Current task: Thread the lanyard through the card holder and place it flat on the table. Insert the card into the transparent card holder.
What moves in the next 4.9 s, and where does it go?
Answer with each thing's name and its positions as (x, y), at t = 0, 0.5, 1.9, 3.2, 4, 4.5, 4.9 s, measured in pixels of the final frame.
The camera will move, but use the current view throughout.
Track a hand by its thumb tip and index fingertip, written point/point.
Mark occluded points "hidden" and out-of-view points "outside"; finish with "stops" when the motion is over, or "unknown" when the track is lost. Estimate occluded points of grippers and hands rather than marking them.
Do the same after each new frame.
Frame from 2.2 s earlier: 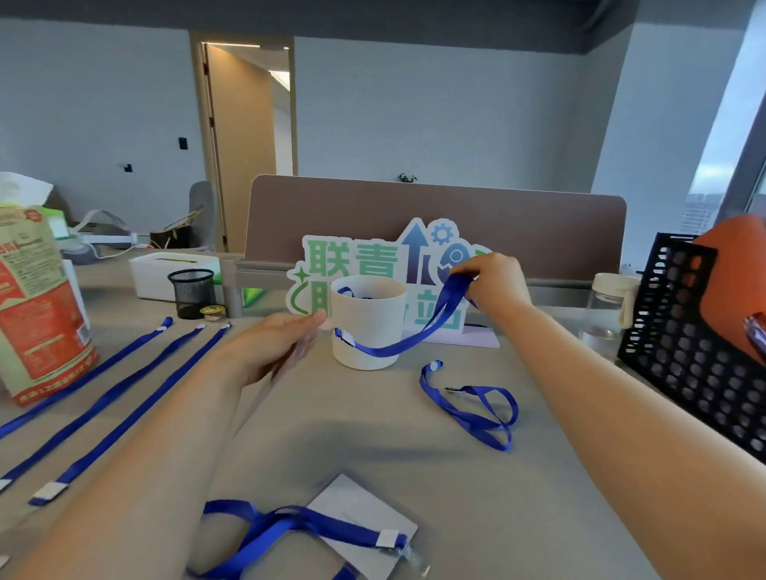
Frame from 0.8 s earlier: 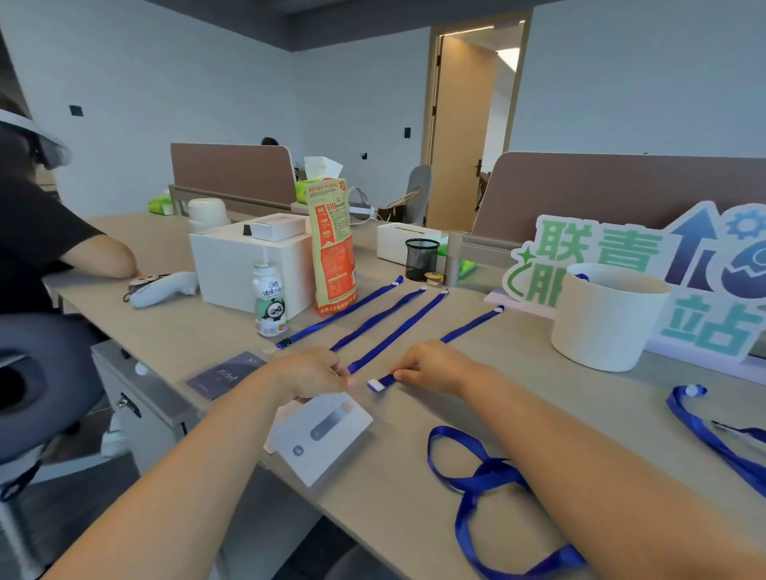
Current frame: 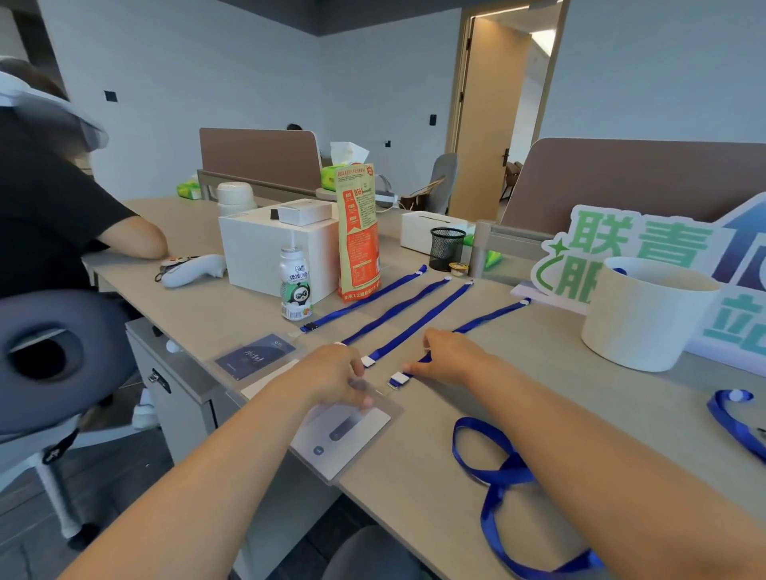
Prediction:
blue lanyard: (461, 330) (458, 327) (451, 326) (446, 337) stops
blue lanyard: (505, 475) (505, 475) (505, 475) (505, 475) (505, 475) (570, 461) (576, 456)
clear card holder with blue and white card: (611, 518) (611, 518) (611, 518) (611, 518) (620, 500) (647, 469) (639, 460)
left hand: (376, 405)/(367, 374) (374, 401)/(367, 383) (442, 327)/(453, 335) (465, 340)/(479, 332) (627, 498)/(603, 443) (650, 463)/(602, 420) (643, 448)/(592, 426)
right hand: (400, 366)/(424, 349) (398, 364)/(421, 340) (455, 318)/(466, 315) (524, 337)/(521, 333) (669, 488)/(707, 504) (713, 488)/(727, 485) (704, 468)/(704, 461)

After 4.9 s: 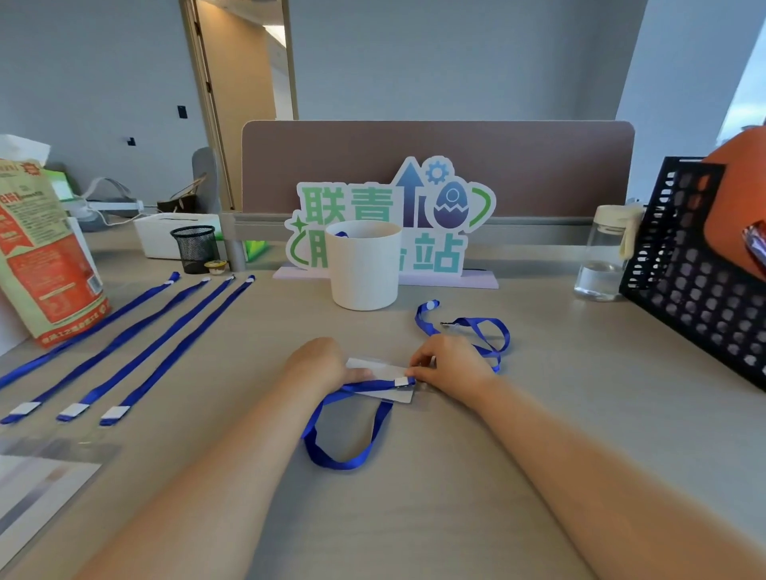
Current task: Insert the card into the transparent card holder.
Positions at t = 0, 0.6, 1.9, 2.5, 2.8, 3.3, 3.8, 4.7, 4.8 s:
blue lanyard: (335, 401) (353, 406) (385, 409) (399, 414) (404, 413) (406, 416) stops
clear card holder with blue and white card: (381, 380) (378, 379) (370, 321) (372, 324) (382, 323) (393, 324) (395, 321) (387, 316) (386, 316)
left hand: (371, 370)/(337, 370) (372, 372)/(371, 358) (350, 302)/(354, 300) (367, 330)/(378, 320) (365, 350)/(376, 339) (401, 338)/(402, 330) (401, 343)/(402, 336) (391, 334)/(403, 342) (390, 334)/(402, 343)
right hand: (405, 366)/(408, 361) (404, 386)/(402, 378) (423, 321)/(414, 319) (428, 308)/(426, 311) (429, 322)/(430, 312) (410, 335)/(422, 321) (406, 338)/(421, 327) stops

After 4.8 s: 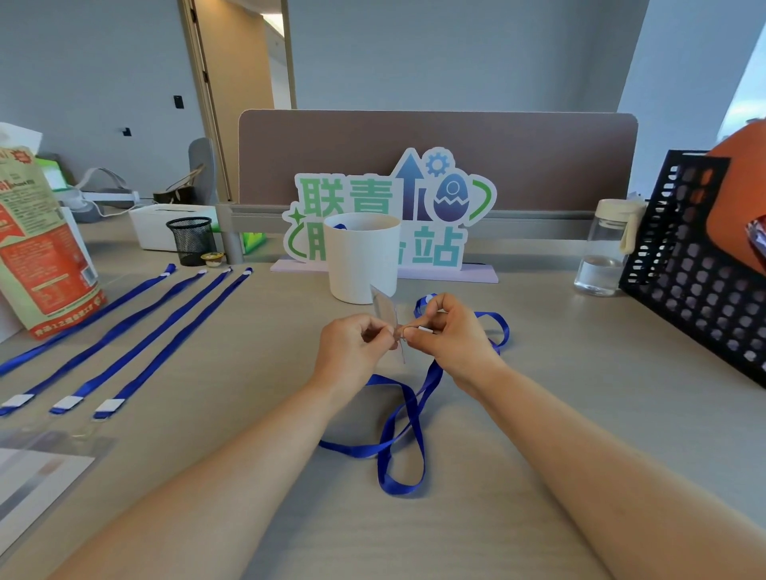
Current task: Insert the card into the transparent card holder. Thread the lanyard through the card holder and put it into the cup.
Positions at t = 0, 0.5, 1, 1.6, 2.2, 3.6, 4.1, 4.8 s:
blue lanyard: (405, 416) (407, 415) (407, 414) (409, 420) (421, 419) (369, 343) (383, 327) (367, 191)
clear card holder with blue and white card: (384, 310) (372, 309) (374, 310) (380, 314) hidden (316, 361) (332, 360) (312, 278)
left hand: (389, 328)/(401, 337) (389, 323)/(396, 335) (399, 318)/(390, 335) (383, 312)/(388, 329) (370, 303)/(370, 320) (346, 271)/(384, 292) (335, 262)/(364, 300) (323, 250)/(309, 262)
right hand: (402, 331)/(422, 318) (403, 327)/(419, 320) (404, 324)/(419, 317) (405, 320)/(418, 311) (404, 322)/(417, 316) (388, 319)/(385, 322) (382, 343)/(383, 351) (387, 191)/(370, 183)

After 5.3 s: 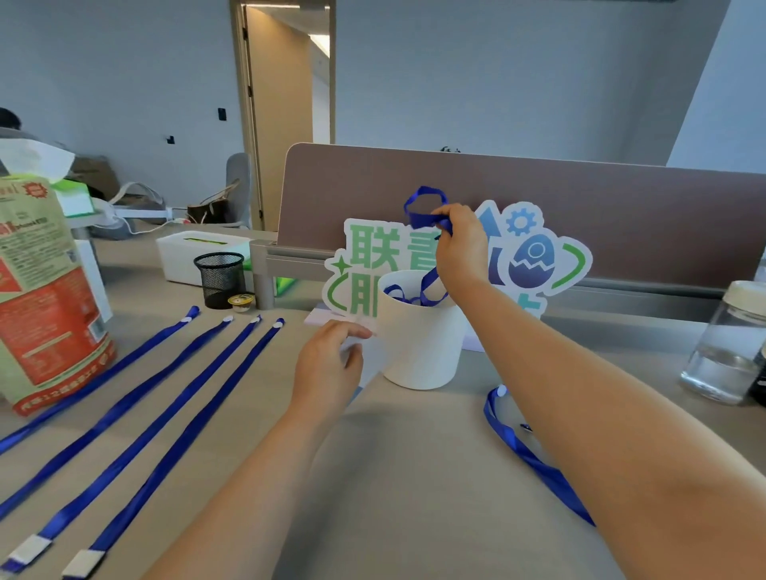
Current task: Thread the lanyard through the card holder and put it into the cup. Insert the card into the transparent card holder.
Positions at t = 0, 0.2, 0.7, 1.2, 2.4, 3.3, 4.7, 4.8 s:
blue lanyard: (431, 224) (419, 228) (401, 299) hidden hidden hidden hidden hidden
clear card holder with blue and white card: (363, 356) (364, 357) (383, 369) (501, 457) outside outside outside (528, 535)
blue lanyard: (529, 454) (529, 454) (529, 454) (529, 454) (531, 486) (526, 483) (521, 489) (520, 489)
left hand: (353, 340)/(368, 330) (354, 339)/(367, 329) (369, 345)/(380, 342) (465, 386)/(473, 388) (529, 452)/(516, 446) (490, 431)/(492, 432) (529, 474)/(477, 454) (527, 506)/(478, 448)
right hand: (453, 228)/(435, 211) (445, 234)/(427, 225) (440, 303)/(432, 288) (563, 417)/(553, 409) (546, 426)/(547, 439) (550, 431)/(552, 441) (535, 447)/(532, 448) (535, 448)/(530, 446)

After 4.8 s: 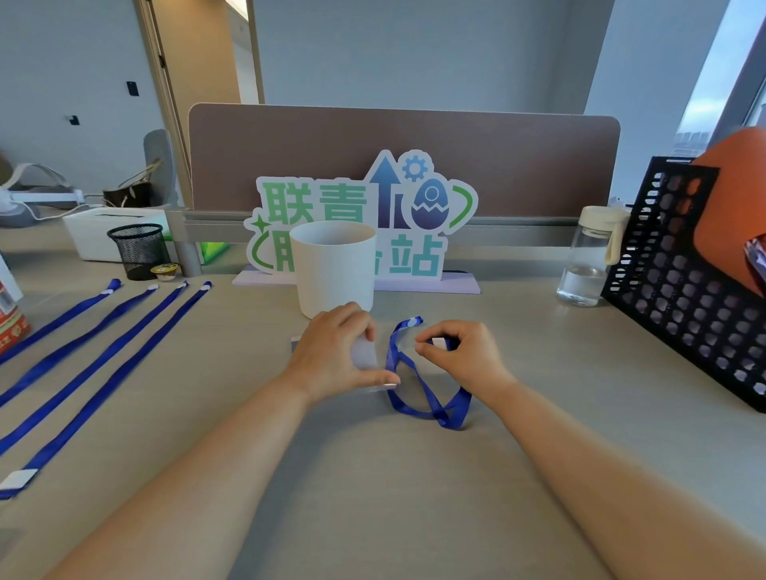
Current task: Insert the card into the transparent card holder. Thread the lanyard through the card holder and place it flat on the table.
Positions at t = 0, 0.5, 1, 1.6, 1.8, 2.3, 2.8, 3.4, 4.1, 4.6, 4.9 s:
clear card holder with blue and white card: (359, 359) (364, 362) (363, 362) (362, 357) (362, 355) (365, 350) (367, 349) (365, 351) (364, 350) (288, 404) (192, 428)
blue lanyard: (429, 392) (427, 394) (426, 393) (425, 395) (424, 395) (423, 395) (423, 394) (423, 395) (424, 394) (416, 383) (377, 379)
left hand: (401, 377)/(368, 345) (396, 376)/(380, 345) (392, 364)/(381, 349) (401, 353)/(385, 318) (401, 351)/(382, 328) (404, 353)/(387, 347) (406, 341)/(399, 347) (402, 341)/(397, 348) (404, 345)/(399, 352) (349, 342)/(348, 340) (284, 350)/(284, 357)
right hand: (418, 343)/(413, 342) (410, 349)/(403, 347) (409, 353)/(403, 355) (404, 347)/(406, 345) (398, 354)/(402, 346) (400, 356)/(404, 349) (403, 350)/(403, 342) (403, 352)/(394, 350) (406, 351)/(399, 354) (387, 345)/(383, 335) (315, 364)/(321, 366)

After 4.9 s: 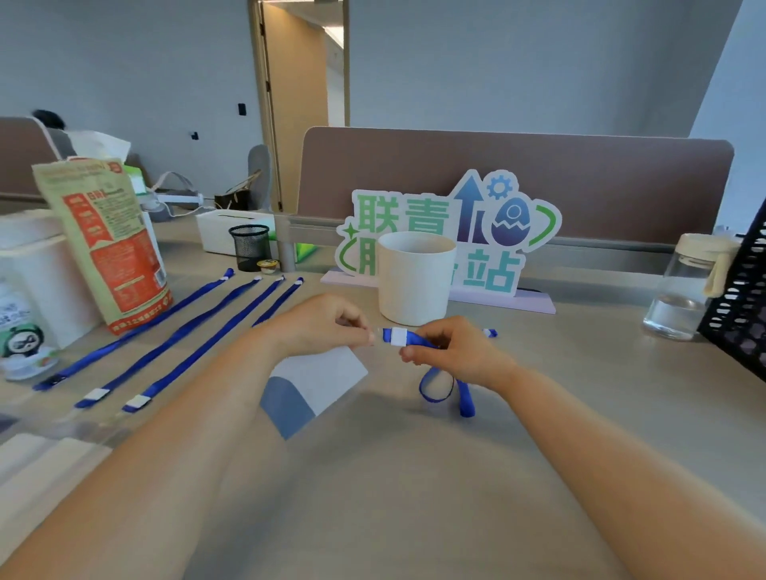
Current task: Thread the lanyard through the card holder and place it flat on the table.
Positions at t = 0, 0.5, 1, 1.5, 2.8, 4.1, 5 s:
clear card holder with blue and white card: (311, 386) (172, 438) (86, 523) (113, 527) (126, 526) stops
blue lanyard: (452, 377) (372, 383) (334, 376) (316, 375) (312, 340) (312, 327) (296, 324)
left hand: (378, 337)/(376, 344) (263, 353)/(256, 366) (193, 414)/(168, 434) (208, 402)/(176, 414) (274, 364)/(275, 361) (259, 374)/(259, 368) (290, 306)/(305, 329)
right hand: (401, 354)/(405, 358) (290, 370)/(287, 366) (230, 365)/(271, 382) (228, 394)/(245, 392) (306, 337)/(296, 331) (322, 309)/(339, 320) (307, 300)/(302, 301)

